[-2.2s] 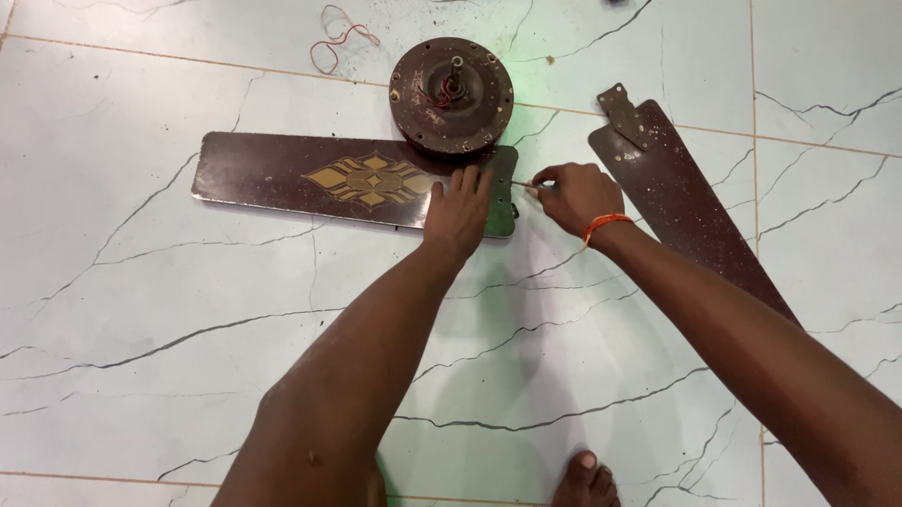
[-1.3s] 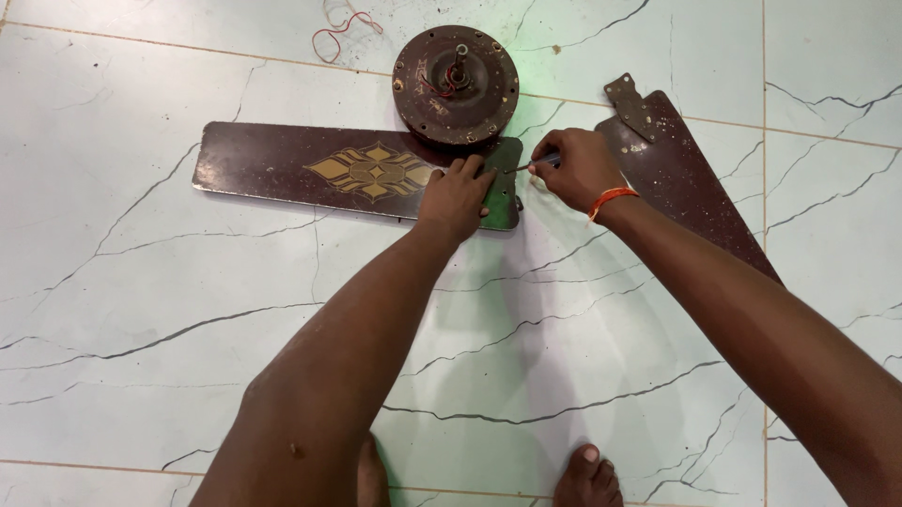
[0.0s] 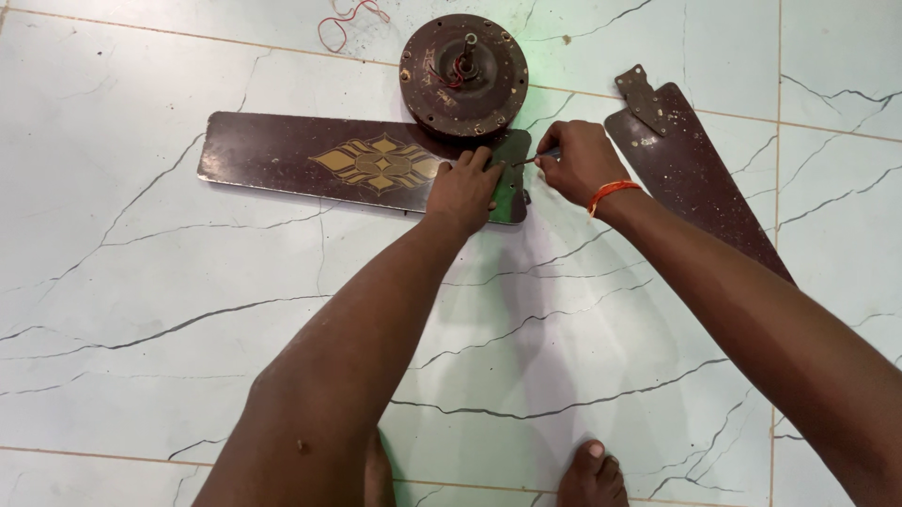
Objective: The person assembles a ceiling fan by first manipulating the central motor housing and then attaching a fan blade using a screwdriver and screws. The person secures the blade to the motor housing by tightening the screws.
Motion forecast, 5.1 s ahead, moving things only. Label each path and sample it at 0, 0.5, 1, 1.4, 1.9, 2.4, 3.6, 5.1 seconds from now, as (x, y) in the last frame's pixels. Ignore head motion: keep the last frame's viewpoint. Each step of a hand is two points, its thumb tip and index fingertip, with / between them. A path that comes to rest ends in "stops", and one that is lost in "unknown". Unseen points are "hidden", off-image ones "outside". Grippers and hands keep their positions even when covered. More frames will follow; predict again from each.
small screwdriver: (540, 159) (531, 159) (528, 161) (527, 158) (524, 161) (531, 155) (525, 159) (504, 152)
right hand: (537, 160)/(542, 154) (551, 160)/(532, 158) (531, 157)/(539, 160) (532, 158)/(541, 156) (530, 163)/(538, 159) (535, 158)/(542, 152) (529, 163)/(540, 154) (518, 166)/(523, 150)

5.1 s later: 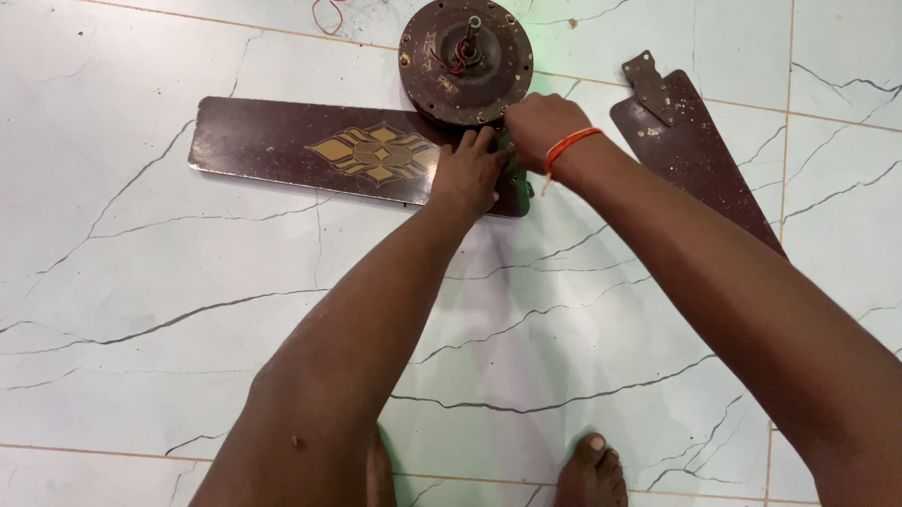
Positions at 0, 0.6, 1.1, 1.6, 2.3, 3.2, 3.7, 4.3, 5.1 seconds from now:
small screwdriver: (510, 139) (511, 128) (514, 138) (518, 145) (520, 142) (505, 134) (505, 124) (515, 129) (511, 121)
left hand: (491, 198)/(511, 148) (491, 196)/(510, 149) (491, 194)/(508, 146) (490, 194)/(510, 144) (491, 192)/(511, 143) (509, 142)/(513, 128) (516, 133)/(508, 106) (518, 137)/(521, 118) (516, 119)/(525, 100)
right hand: (524, 154)/(529, 138) (543, 141)/(540, 141) (536, 153)/(535, 149) (548, 154)/(545, 145) (546, 149)/(555, 155) (533, 146)/(551, 153) (520, 140)/(525, 133) (525, 126)/(537, 110) (543, 129)/(530, 122)

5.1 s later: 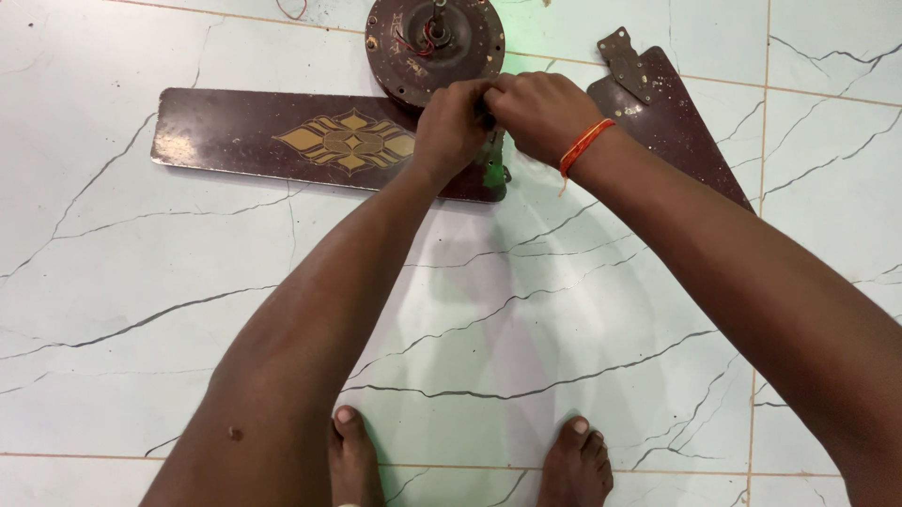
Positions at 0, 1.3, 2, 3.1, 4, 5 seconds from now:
left hand: (494, 108)/(502, 88) (508, 117)/(516, 87) stops

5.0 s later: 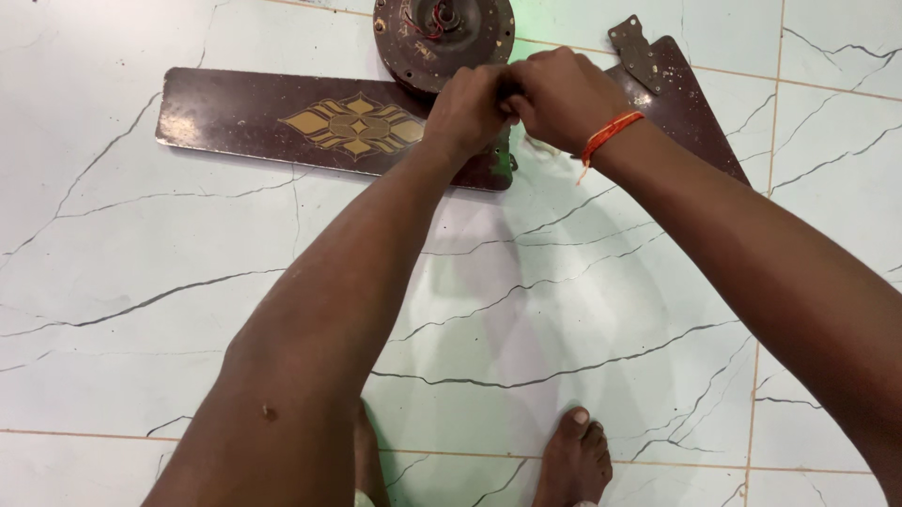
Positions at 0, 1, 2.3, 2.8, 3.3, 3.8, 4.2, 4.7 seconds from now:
right hand: (517, 104)/(513, 98) (522, 96)/(534, 93) (548, 104)/(524, 102) (545, 90)/(523, 90) (537, 90)/(521, 87) (538, 87)/(524, 87) (547, 89)/(522, 84) (521, 87)/(529, 84)

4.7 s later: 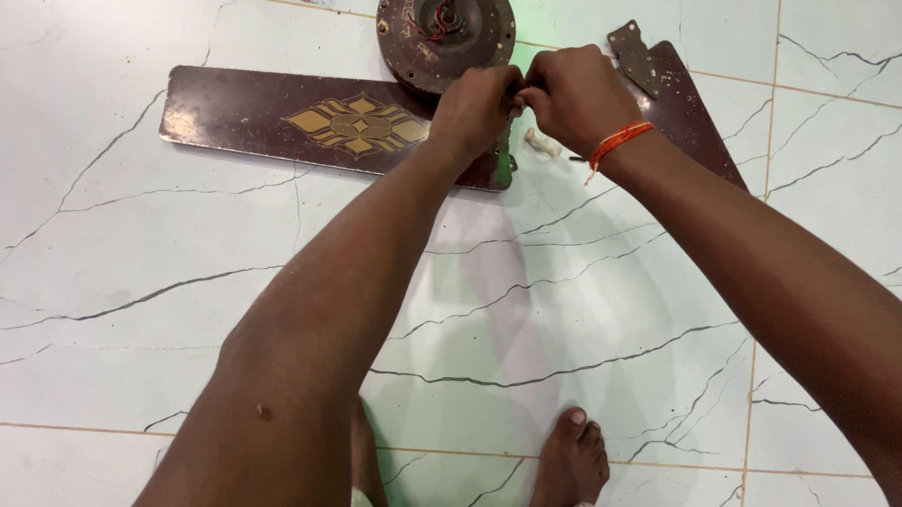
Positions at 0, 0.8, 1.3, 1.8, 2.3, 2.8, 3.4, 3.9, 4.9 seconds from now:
right hand: (525, 91)/(533, 88) (543, 103)/(526, 101) (524, 101)/(533, 97) (533, 99)/(528, 94) (525, 110)/(519, 105) (525, 103)/(523, 96) (527, 101)/(514, 96) (540, 97)/(526, 95) (537, 101)/(542, 98)

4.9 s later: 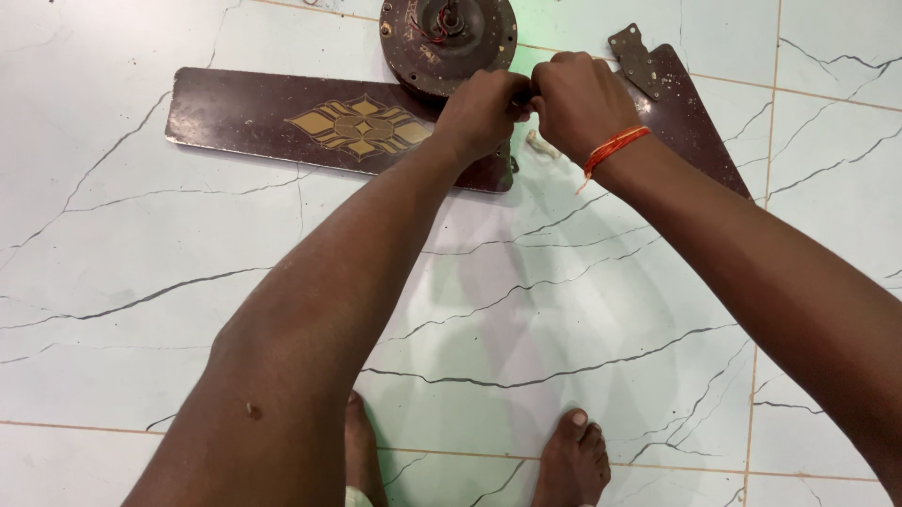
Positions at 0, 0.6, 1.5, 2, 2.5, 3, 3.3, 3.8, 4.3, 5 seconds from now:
right hand: (540, 102)/(544, 98) (536, 110)/(529, 106) (533, 104)/(531, 97) (536, 111)/(528, 115) (544, 96)/(543, 94) stops

